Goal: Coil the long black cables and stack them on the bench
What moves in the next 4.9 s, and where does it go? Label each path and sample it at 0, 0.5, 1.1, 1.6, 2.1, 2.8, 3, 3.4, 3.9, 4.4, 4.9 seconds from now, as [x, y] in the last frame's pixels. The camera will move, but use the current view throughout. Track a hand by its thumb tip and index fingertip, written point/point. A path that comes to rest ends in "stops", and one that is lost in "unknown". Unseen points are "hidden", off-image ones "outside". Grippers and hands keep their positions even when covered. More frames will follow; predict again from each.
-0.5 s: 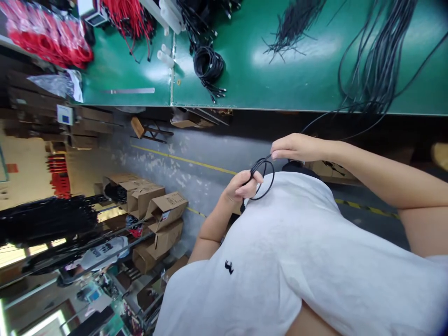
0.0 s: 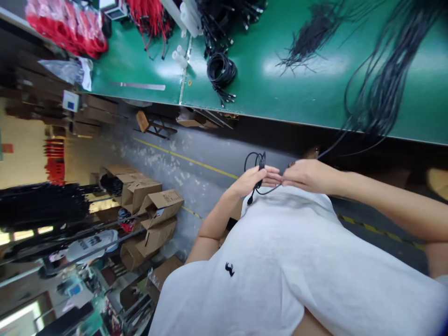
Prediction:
long black cable: [258, 170] [248, 169] [275, 171] [236, 165] [283, 172] [280, 172] [282, 180] [238, 167] [273, 179] [263, 192] [251, 191]
left hand: [269, 167]/[276, 171] [230, 157]/[242, 156] [284, 179]/[289, 184] [218, 154]/[224, 144] [285, 185]/[291, 195] [287, 182]/[291, 187] [262, 180]/[273, 191] [223, 156]/[229, 146] [277, 191]/[282, 196] [252, 198]/[259, 201] [236, 181]/[240, 189]
right hand: [283, 188]/[287, 189] [328, 138]/[324, 142] [287, 178]/[291, 180] [335, 163]/[338, 168] [296, 165]/[298, 169] [304, 170]/[304, 176] [318, 153]/[318, 162] [327, 171]/[329, 176] [285, 173]/[282, 169] [263, 189]/[267, 186] [262, 189]/[251, 170]

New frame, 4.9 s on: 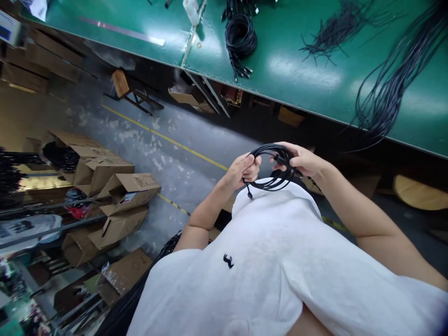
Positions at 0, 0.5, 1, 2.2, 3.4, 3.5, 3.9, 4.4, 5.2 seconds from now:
long black cable: [270, 166] [255, 148] [255, 146] [270, 131] [272, 151] [274, 153] [269, 146] [286, 124] [297, 68]
left hand: [257, 152]/[258, 164] [230, 141]/[234, 147] [234, 135]/[242, 147] [262, 131]/[258, 144] [263, 145]/[259, 161] [259, 140]/[260, 161] [264, 141]/[265, 154] [283, 115]/[277, 131] [295, 63]/[291, 85]
right hand: [288, 162]/[269, 146] [300, 145]/[266, 148] [257, 145]/[251, 114] [272, 119]/[276, 122] [269, 143]/[274, 142] [269, 146]/[268, 143] [270, 139]/[266, 139] [286, 107]/[283, 114] [352, 51]/[355, 55]

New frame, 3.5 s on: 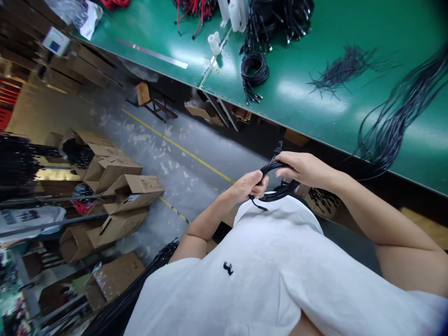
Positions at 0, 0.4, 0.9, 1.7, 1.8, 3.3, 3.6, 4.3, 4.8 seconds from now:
long black cable: [277, 179] [272, 166] [301, 132] [318, 74] [325, 66] [289, 107] [289, 98] [293, 88] [298, 81]
black twist tie: hidden hidden hidden [365, 79] [327, 122] hidden hidden hidden hidden
left hand: [263, 167]/[263, 185] [267, 169]/[268, 179] [287, 144]/[281, 156] [300, 100]/[297, 117] [303, 95]/[303, 112] [298, 112]/[294, 107] [289, 99]/[289, 86] [293, 91]/[290, 84] [310, 111]/[311, 107]
right hand: [272, 173]/[271, 169] [273, 166]/[269, 164] [290, 136]/[287, 141] [354, 91]/[357, 95] [328, 119]/[327, 123] [302, 111]/[301, 120] [293, 90]/[296, 97] [296, 82]/[298, 91] [303, 92]/[303, 96]

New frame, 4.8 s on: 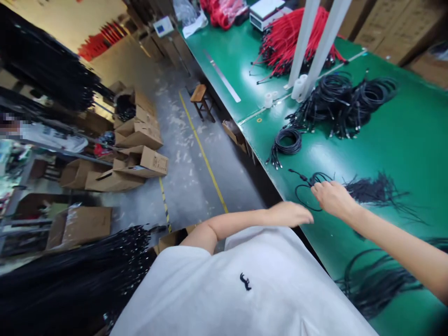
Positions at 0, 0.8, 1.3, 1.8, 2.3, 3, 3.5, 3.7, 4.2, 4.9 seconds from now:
long black cable: [314, 189] [307, 190] [318, 186] [308, 159] [287, 146] [292, 140] stops
long black cable: hidden hidden hidden hidden hidden hidden hidden hidden [353, 310] [245, 253]
left hand: [311, 220]/[316, 214] [313, 202]/[314, 205] [316, 200]/[311, 204] [301, 150]/[301, 153] [280, 149]/[277, 138] [277, 159]/[280, 154] [291, 266]/[298, 258] [309, 281]/[315, 276] [263, 267]/[256, 265] [241, 251]/[238, 252]
right hand: [317, 194]/[316, 197] [311, 206]/[311, 214] [321, 212]/[317, 216] [316, 159]/[317, 168] [291, 148]/[299, 150] unknown

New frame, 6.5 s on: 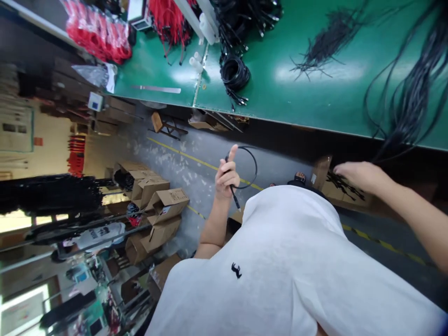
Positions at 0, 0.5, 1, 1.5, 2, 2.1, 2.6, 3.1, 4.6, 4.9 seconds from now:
long black cable: [242, 168] [287, 177] [264, 171] [253, 170] [276, 177] [279, 174] [248, 158] [272, 169] [212, 164] [247, 169]
left hand: [228, 155]/[240, 152] [285, 175]/[290, 186] [247, 154]/[260, 155] [233, 159]/[242, 149] [280, 179]/[287, 185] [278, 179]/[287, 187] [224, 146]/[234, 144] [277, 174]/[283, 179] [196, 157]/[196, 146] [252, 166]/[258, 168]

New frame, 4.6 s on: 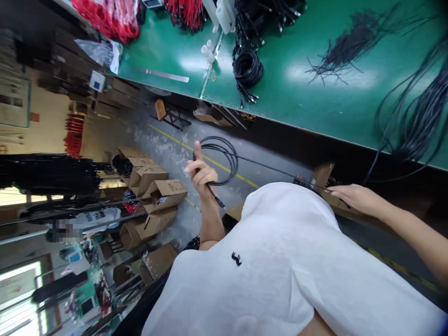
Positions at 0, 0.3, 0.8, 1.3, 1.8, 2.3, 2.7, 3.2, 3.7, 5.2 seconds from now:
long black cable: [218, 161] [254, 170] [286, 187] [277, 184] [243, 165] [271, 179] [246, 167] [280, 179] [276, 187] [240, 157]
left hand: [203, 152]/[205, 141] [259, 167]/[264, 170] [280, 190]/[284, 198] [274, 191]/[284, 203] [245, 156]/[252, 156] [251, 166]/[261, 175] [247, 159]/[253, 154] [287, 190]/[290, 198] [277, 187]/[275, 190] [230, 163]/[232, 174]
right hand: [332, 191]/[323, 193] [310, 201]/[294, 198] [319, 162]/[307, 163] [329, 171]/[318, 172] [311, 199]/[304, 200] [327, 165]/[326, 171] [324, 186]/[331, 191] [290, 184]/[285, 176] [284, 178]/[285, 180] [242, 155]/[244, 145]

